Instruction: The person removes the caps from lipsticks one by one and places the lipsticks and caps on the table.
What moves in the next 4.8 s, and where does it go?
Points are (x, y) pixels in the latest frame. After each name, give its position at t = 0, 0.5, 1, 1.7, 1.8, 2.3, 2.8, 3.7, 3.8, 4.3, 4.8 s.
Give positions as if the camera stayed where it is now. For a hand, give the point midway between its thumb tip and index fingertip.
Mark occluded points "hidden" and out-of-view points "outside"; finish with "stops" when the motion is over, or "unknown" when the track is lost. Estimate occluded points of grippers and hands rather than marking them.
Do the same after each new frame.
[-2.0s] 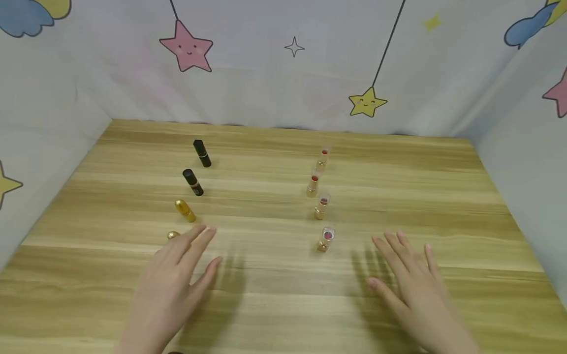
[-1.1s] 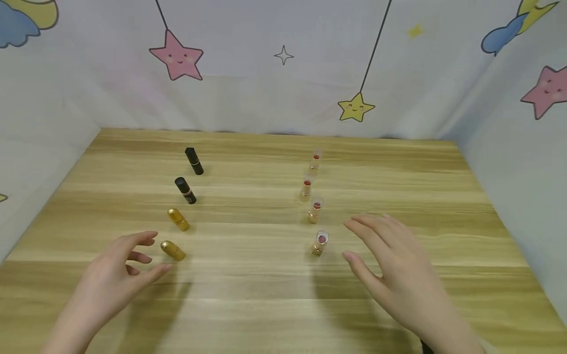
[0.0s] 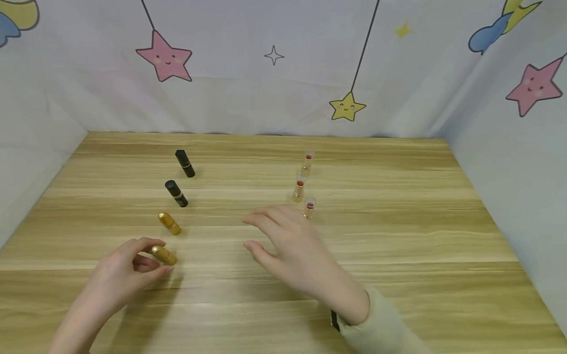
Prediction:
gold lipstick cap: (159, 253) (159, 253) (159, 253) (157, 250) (157, 250) (149, 252) (159, 249) (176, 246) (178, 245) stops
right hand: (241, 231) (196, 239) (170, 242) (154, 245) (152, 247) (149, 254) (152, 253) (173, 244) (175, 243) (179, 246) (179, 247)

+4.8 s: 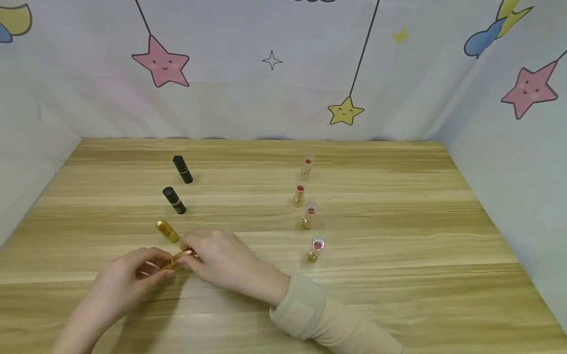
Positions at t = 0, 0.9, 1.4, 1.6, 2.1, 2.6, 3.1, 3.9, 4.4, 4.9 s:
gold lipstick cap: (182, 256) (183, 256) (186, 253) (187, 252) (192, 249) (196, 254) hidden hidden hidden hidden
left hand: (173, 265) (173, 266) (169, 268) (169, 268) (167, 267) (167, 267) (170, 271) (171, 276) stops
right hand: (178, 255) (180, 255) (185, 250) (185, 249) (188, 247) (193, 253) (197, 261) (201, 265) stops

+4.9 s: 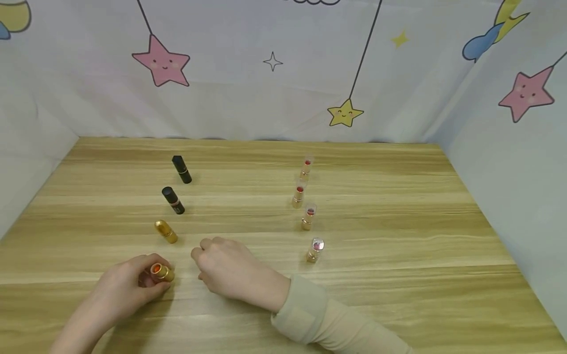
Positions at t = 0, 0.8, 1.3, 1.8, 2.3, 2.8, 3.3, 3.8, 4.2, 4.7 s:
left hand: (170, 277) (151, 272) (150, 250) (161, 235) (170, 233) (167, 238) (165, 236) (165, 235) (168, 237) (170, 236)
right hand: (200, 267) (194, 256) (189, 236) (176, 223) (166, 220) (157, 225) (154, 226) (153, 226) (159, 226) (164, 220)

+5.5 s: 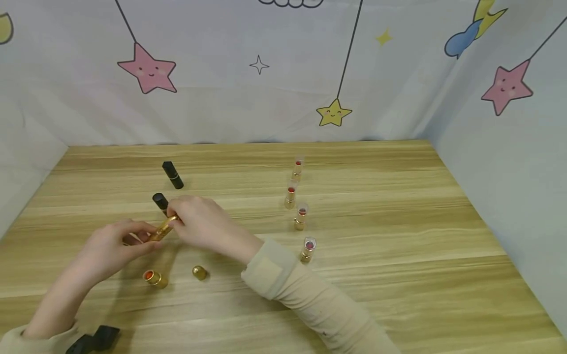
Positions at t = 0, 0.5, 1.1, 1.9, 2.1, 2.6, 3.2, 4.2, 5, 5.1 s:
gold lipstick cap: (168, 224) (171, 225) (173, 225) (174, 224) (179, 218) (180, 215) (183, 224) (185, 234) stops
right hand: (170, 220) (174, 222) (175, 223) (177, 219) (179, 215) (181, 211) (182, 219) (185, 235) stops

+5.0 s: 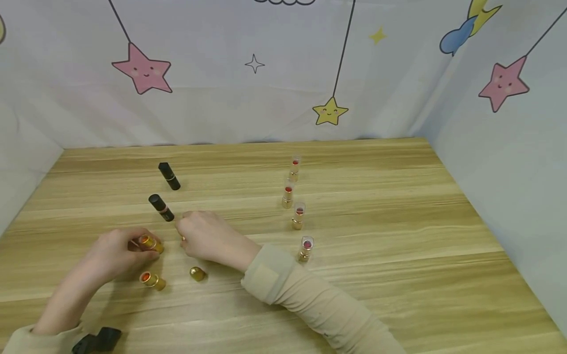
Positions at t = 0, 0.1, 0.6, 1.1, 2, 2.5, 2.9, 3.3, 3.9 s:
left hand: (159, 247) (159, 248) (160, 248) (158, 248) (145, 240) (148, 227) (148, 224) (151, 220) (158, 215)
right hand: (183, 239) (183, 240) (182, 239) (180, 241) (179, 227) (174, 215) (168, 208) (156, 201) (145, 198)

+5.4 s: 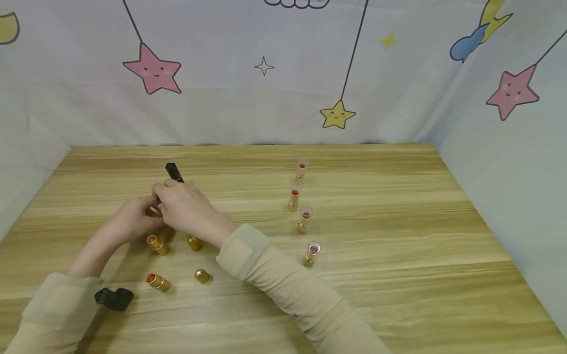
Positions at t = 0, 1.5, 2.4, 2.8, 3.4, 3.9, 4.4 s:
round black lipstick with pink band: (159, 201) (177, 202) stops
right hand: (159, 203) (183, 194) stops

